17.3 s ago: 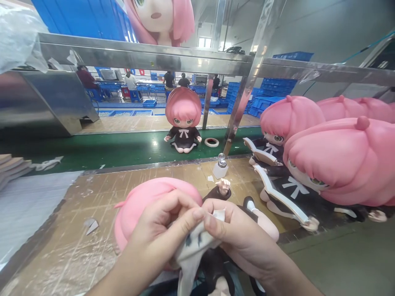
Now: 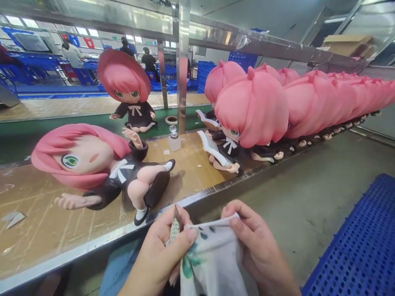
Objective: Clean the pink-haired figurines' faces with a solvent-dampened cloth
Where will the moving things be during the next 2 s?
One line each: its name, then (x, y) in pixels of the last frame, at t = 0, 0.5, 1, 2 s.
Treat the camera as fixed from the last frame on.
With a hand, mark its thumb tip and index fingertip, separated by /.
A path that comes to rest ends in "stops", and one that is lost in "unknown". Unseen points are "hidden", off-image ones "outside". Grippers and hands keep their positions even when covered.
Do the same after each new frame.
stained white cloth: (211, 257) (196, 230) (192, 220) (180, 220)
small blade with green patterned grip: (175, 228) (171, 221) (171, 224) (171, 228)
left hand: (200, 222)/(188, 233) (191, 215)/(181, 228) unknown
right hand: (231, 221)/(223, 221) (209, 221)/(207, 226) (191, 221)/(191, 217) (181, 204)/(187, 213)

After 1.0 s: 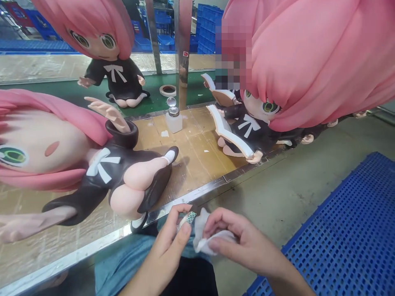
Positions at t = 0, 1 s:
stained white cloth: (207, 236) (190, 233)
right hand: (207, 240)/(205, 229) (192, 215)/(197, 220)

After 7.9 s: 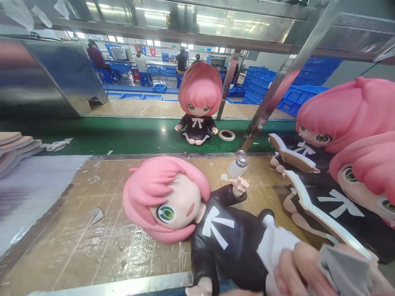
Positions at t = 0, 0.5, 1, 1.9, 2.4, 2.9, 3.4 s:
pink-haired figurine in black dress: (204, 219) (200, 218) (211, 226) (218, 212) (220, 209) (222, 210) (222, 212)

